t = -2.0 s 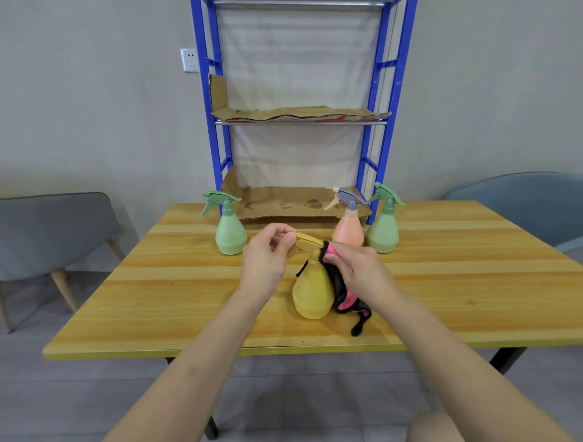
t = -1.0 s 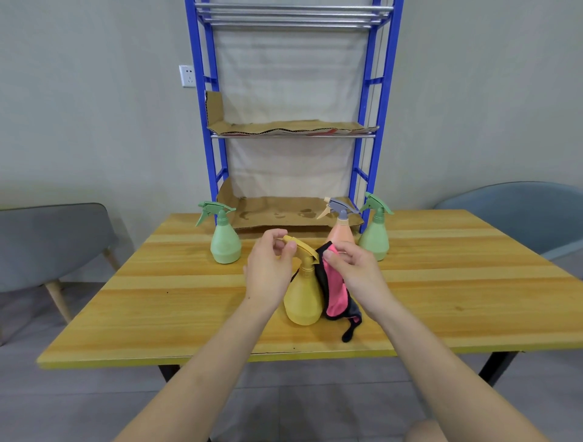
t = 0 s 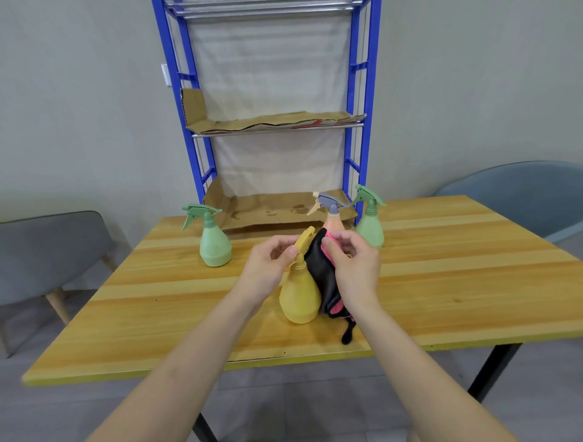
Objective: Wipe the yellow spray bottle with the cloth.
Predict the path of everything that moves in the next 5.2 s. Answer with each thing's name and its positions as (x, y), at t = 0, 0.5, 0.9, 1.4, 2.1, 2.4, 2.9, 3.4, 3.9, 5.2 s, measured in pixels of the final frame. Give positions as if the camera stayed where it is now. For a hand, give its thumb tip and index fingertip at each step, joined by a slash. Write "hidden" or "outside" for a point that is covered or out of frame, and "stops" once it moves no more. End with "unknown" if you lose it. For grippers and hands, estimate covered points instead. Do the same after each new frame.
pink and black cloth: (326, 281) (306, 266) (310, 258) (306, 260) (300, 264) (300, 266) (299, 270) (311, 272) (303, 279) (331, 294)
right hand: (327, 240)/(327, 238) (310, 257)/(309, 246) (320, 245)/(318, 239) (313, 252)/(310, 248) (309, 260)/(306, 255) (310, 265)/(307, 260) (310, 267)/(306, 263) (315, 266)/(311, 259) (305, 269)/(305, 263) (329, 264)/(329, 251)

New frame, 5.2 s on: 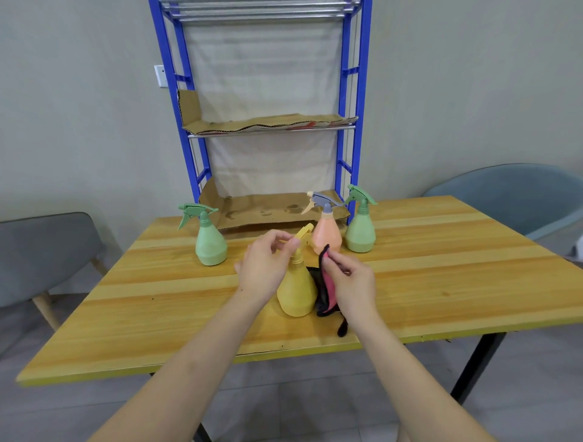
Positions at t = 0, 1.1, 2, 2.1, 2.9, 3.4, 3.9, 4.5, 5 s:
pink and black cloth: (326, 288) (321, 289) (321, 289) (323, 291) (315, 290) (306, 295) (297, 285) (299, 290) (302, 291)
left hand: (295, 236)/(295, 239) (288, 236)/(294, 236) (288, 238)/(294, 239) (287, 238)/(293, 239) (289, 240)/(296, 244) (292, 266)/(288, 260) (295, 258)/(295, 257) stops
right hand: (325, 259)/(324, 247) (313, 250)/(312, 254) (313, 249)/(314, 255) (314, 252)/(318, 254) (317, 274)/(311, 268) (311, 284)/(309, 278) (294, 277)/(303, 260) (295, 283)/(307, 261) (296, 285)/(305, 261)

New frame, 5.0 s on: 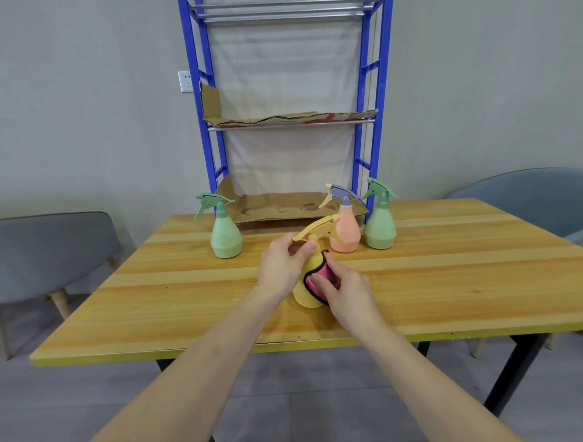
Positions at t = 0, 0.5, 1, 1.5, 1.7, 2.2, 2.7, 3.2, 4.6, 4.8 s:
yellow spray bottle: (310, 264) (312, 269) (313, 267) (312, 266) (307, 267) (305, 273) stops
left hand: (312, 242)/(311, 245) (314, 242)/(312, 249) (311, 243)/(311, 246) (311, 243)/(313, 247) (315, 252)/(305, 244) (308, 253)/(301, 242) (299, 255)/(300, 249) (304, 265)/(298, 250) (294, 270)/(293, 253) (294, 272)/(293, 253)
right hand: (314, 273)/(324, 249) (320, 282)/(331, 256) (321, 282)/(331, 257) (322, 278)/(330, 259) (318, 275)/(321, 247) (319, 282)/(322, 250) (315, 286)/(315, 261) (319, 274)/(317, 257) (311, 275)/(308, 257) (309, 271)/(307, 257)

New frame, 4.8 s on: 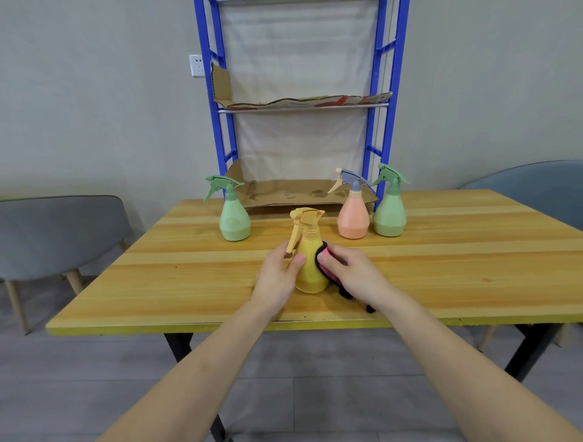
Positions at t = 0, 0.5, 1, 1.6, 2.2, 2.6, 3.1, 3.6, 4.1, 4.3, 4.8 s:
left hand: (301, 254)/(301, 235) (300, 250)/(298, 238) (300, 253)/(297, 232) (299, 248)/(299, 232) (304, 250)/(300, 234) (302, 251)/(302, 238) (315, 245)/(308, 238) (309, 247)/(305, 237) (312, 247)/(305, 235) (308, 247)/(305, 235) (307, 244)/(303, 237)
right hand: (317, 252)/(315, 240) (314, 265)/(320, 239) (317, 265)/(315, 246) (316, 279)/(328, 241) (319, 276)/(330, 243) (311, 264)/(323, 227) (311, 268)/(323, 227) (312, 273)/(323, 231) (312, 277)/(324, 237) (309, 272)/(322, 236) (304, 268)/(317, 229)

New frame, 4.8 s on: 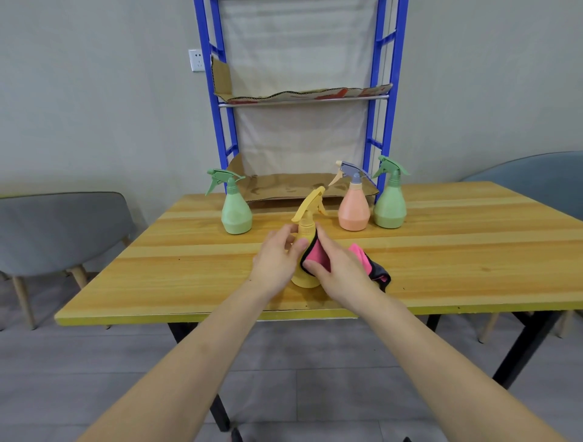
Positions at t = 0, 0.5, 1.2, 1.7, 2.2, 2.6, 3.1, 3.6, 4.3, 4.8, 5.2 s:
yellow spray bottle: (306, 240) (303, 238) (297, 238) (305, 239) (308, 215) (309, 199) (319, 194) (319, 193) (321, 194) (317, 191) (321, 187)
pink and black cloth: (319, 255) (317, 256) (333, 255) (359, 256) (359, 247) (326, 221) (329, 228) (328, 234) (330, 241) (331, 210) (334, 221)
left hand: (307, 235)/(303, 228) (313, 233)/(299, 219) (281, 225)/(289, 221) (287, 215)/(296, 213) (293, 194)/(308, 196) (289, 179)/(306, 184) (296, 169)/(305, 176) (309, 157)/(317, 168) (314, 158)/(318, 167) (324, 168)/(323, 170) (310, 167)/(306, 161)
right hand: (305, 259)/(317, 220) (302, 260)/(313, 220) (317, 258)/(326, 229) (330, 241)/(325, 224) (325, 226)/(326, 206) (317, 225)/(330, 194) (336, 197)/(343, 181) (338, 191)/(335, 186) (342, 196)/(336, 188) (331, 211)/(337, 183) (338, 195)/(349, 184)

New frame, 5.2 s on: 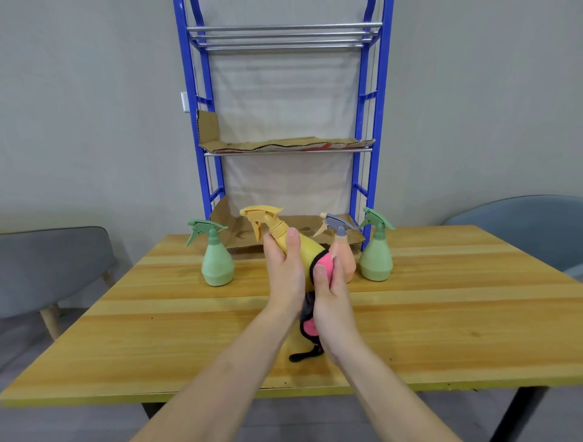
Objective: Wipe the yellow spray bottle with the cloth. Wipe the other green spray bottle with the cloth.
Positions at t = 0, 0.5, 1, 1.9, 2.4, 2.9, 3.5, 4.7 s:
yellow spray bottle: (303, 249) (312, 251) (341, 269) (385, 271) stops
pink and black cloth: (316, 287) (329, 302) (379, 324) (397, 329) (368, 314) (264, 285) (284, 293) (317, 318)
green spray bottle: (217, 258) (217, 258) (217, 258) (217, 258) (217, 258) (217, 258) (222, 261) (289, 308)
left hand: (291, 230)/(287, 223) (309, 224)/(306, 222) (352, 257)/(342, 248) (388, 265)/(373, 249) (278, 256)/(278, 246) (190, 228)/(194, 221) (198, 228)/(202, 225) (260, 258)/(265, 254)
right hand: (320, 261)/(333, 246) (348, 275)/(348, 263) (396, 273)/(394, 264) (418, 278)/(417, 270) (323, 259)/(321, 257) (261, 253)/(256, 253) (282, 246)/(278, 244) (271, 259)/(265, 254)

